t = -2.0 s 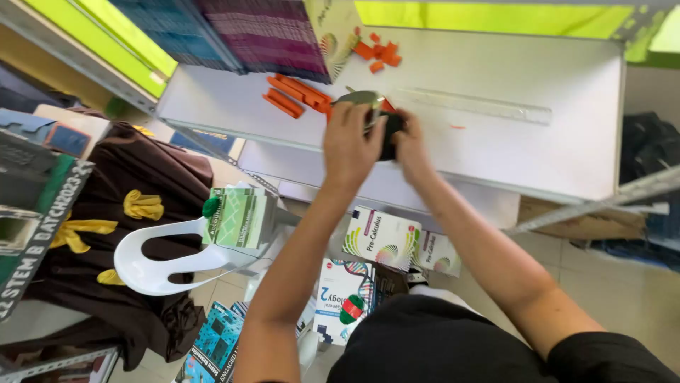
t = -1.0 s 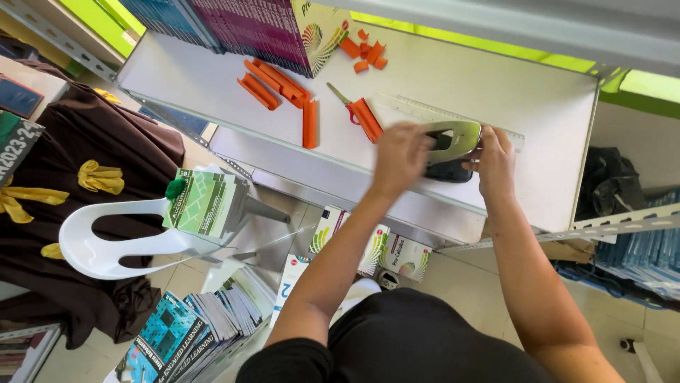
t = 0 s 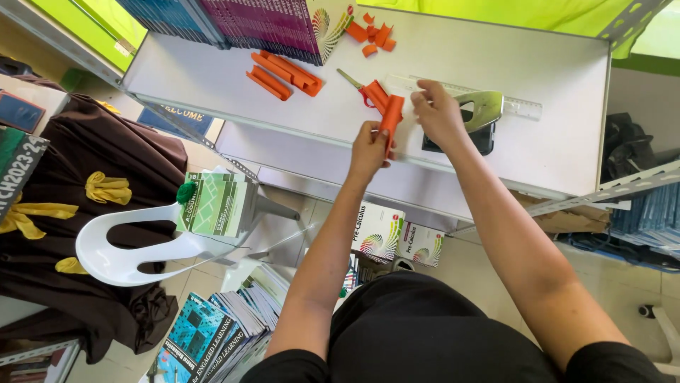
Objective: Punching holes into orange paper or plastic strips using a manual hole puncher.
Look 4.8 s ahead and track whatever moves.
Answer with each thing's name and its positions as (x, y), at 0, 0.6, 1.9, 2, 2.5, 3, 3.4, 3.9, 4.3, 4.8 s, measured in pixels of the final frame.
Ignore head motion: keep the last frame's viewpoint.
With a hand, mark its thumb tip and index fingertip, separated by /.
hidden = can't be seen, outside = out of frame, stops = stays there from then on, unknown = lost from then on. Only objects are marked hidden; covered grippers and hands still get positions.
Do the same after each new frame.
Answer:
bunch of curled orange strips: (390, 121) (394, 125) (427, 138) (420, 140) (410, 139) (415, 155) (408, 146) (416, 148) (421, 147) (440, 156)
left hand: (385, 130)/(385, 130) (387, 134)/(392, 125) (414, 130)/(409, 103) (418, 116)/(414, 97) (401, 110)/(416, 100) (403, 125)/(422, 109) (402, 114)/(413, 95) (412, 129)/(416, 97) (413, 124)/(418, 101) (430, 127)/(434, 129)
right hand: (417, 94)/(421, 80) (412, 114)/(403, 104) (434, 111)/(433, 114) (426, 120)/(429, 124) (424, 125)/(419, 129) (422, 139)/(418, 150) (423, 152)/(420, 148) (477, 131)/(453, 125) (433, 147)/(437, 146) (443, 141)/(438, 154)

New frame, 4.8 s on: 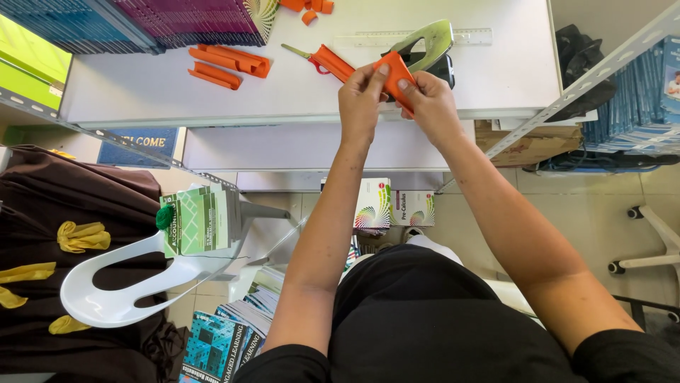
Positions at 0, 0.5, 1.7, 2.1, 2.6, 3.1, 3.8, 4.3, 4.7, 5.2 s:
bunch of curled orange strips: (397, 82) (408, 90) (405, 103) (407, 99) (407, 102) (407, 95) (412, 97) (421, 87) (417, 89) (458, 91)
left hand: (385, 69)/(390, 71) (385, 64)/(390, 66) (395, 70)/(394, 51) (408, 87)/(406, 53) (409, 89)/(414, 50) (415, 89)/(415, 72) (407, 82)/(416, 73) (416, 83)/(412, 72) (411, 81)/(411, 80) (409, 69)/(400, 65)
right hand: (401, 78)/(400, 94) (415, 86)/(401, 85) (404, 95)/(395, 105) (406, 95)/(399, 106) (406, 95)/(401, 106) (409, 98)/(406, 109) (408, 99)/(406, 110) (418, 89)/(414, 99) (423, 86)/(411, 94) (463, 95)/(454, 105)

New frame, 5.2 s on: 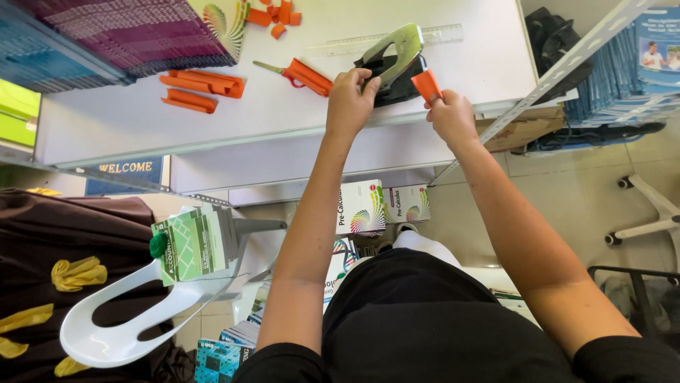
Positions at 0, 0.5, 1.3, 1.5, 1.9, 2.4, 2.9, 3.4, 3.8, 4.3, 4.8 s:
bunch of curled orange strips: (429, 93) (409, 99) (406, 118) (405, 114) (410, 112) (405, 103) (382, 80) (383, 82) (380, 81) (402, 88) (418, 106)
left hand: (377, 77)/(368, 74) (388, 82)/(383, 69) (397, 106)/(397, 105) (394, 104)/(395, 102) (399, 98)/(399, 93) (392, 90)/(396, 85) (361, 75)/(364, 74) (362, 76)/(366, 74) (363, 76)/(369, 77) (393, 84)/(393, 78) (407, 98)/(405, 71)
right hand: (435, 96)/(427, 106) (415, 103)/(418, 106) (408, 111)/(403, 117) (415, 100)/(413, 103) (417, 90)/(412, 93) (423, 84)/(409, 80) (419, 109)/(408, 89) (422, 106)/(411, 93) (419, 106)/(411, 92) (405, 93)/(404, 84) (419, 98)/(411, 102)

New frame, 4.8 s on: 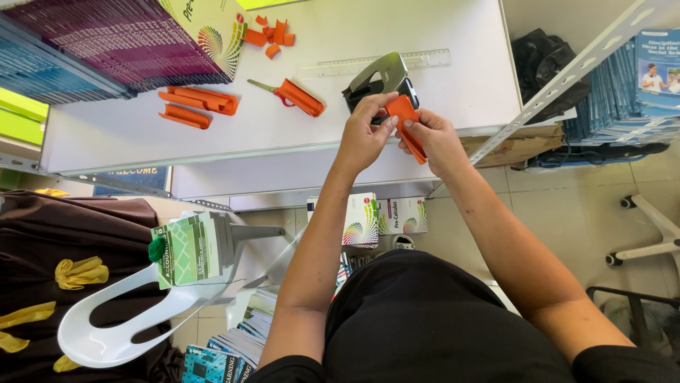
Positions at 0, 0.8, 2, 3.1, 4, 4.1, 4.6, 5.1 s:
bunch of curled orange strips: (407, 127) (399, 110) (424, 137) (420, 134) (419, 133) (422, 141) (420, 128) (421, 132)
left hand: (395, 119)/(394, 93) (374, 106)/(377, 101) (412, 111)/(413, 110) (413, 124)/(422, 113) (395, 122)/(396, 121) (402, 130)/(406, 126) (418, 128)/(407, 113) (415, 124)/(412, 110)
right hand: (408, 118)/(400, 122) (423, 115)/(424, 104) (426, 121)/(420, 117) (423, 132)/(419, 139) (438, 120)/(448, 100) (425, 134)/(428, 115) (426, 130)/(424, 135) (426, 132)/(421, 137)

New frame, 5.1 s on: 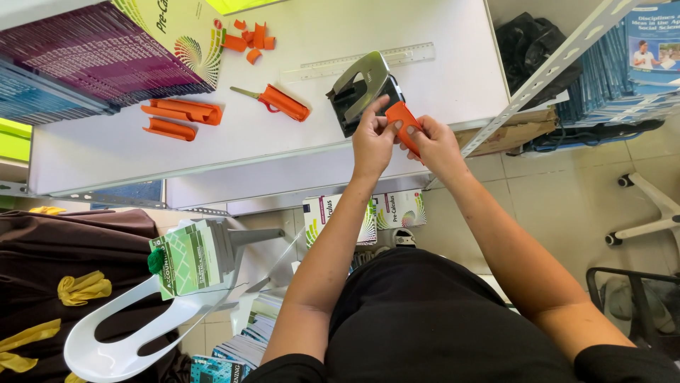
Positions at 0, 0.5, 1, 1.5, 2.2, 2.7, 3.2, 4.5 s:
bunch of curled orange strips: (406, 128) (408, 128) (407, 129) (401, 128) (378, 115) (372, 123) (374, 123) (376, 129)
left hand: (399, 121)/(395, 107) (400, 123)/(396, 106) (398, 122)/(394, 107) (364, 105)/(350, 81) (366, 107)/(361, 90) (366, 107)/(364, 92) (390, 41)/(372, 27) (412, 55)/(392, 65)
right hand: (411, 128)/(406, 133) (411, 128)/(406, 132) (408, 129)/(404, 135) (408, 132)/(406, 135) (384, 124)/(388, 122) (378, 128)/(374, 128) stops

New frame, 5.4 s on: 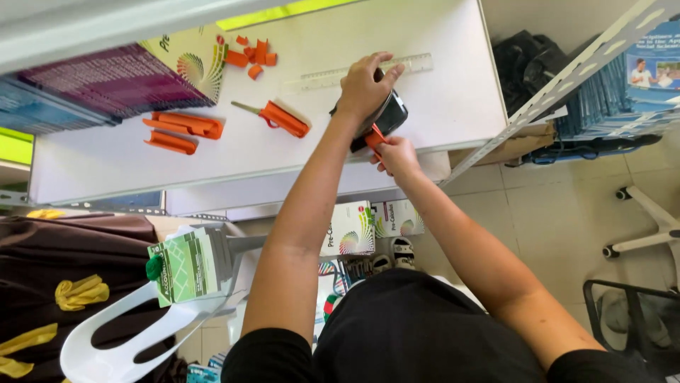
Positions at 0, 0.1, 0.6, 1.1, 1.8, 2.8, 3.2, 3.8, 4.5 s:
bunch of curled orange strips: (376, 139) (376, 138) (392, 158) (357, 166) (315, 164) (289, 166) (291, 169) stops
left hand: (399, 64)/(388, 54) (395, 70)/(384, 58) (350, 130)/(348, 129) (342, 157)/(347, 154) (302, 156)/(296, 149) (280, 162)/(277, 157) (273, 162)/(278, 164) (273, 168)/(276, 163) (268, 169)/(273, 167)
right hand: (378, 144)/(375, 146) (379, 145)/(376, 147) (394, 159)/(391, 162) (358, 165)/(352, 164) (315, 162)/(313, 163) (292, 162)/(287, 164) (294, 165)/(292, 163) (306, 166)/(303, 167) (309, 169)/(312, 167)

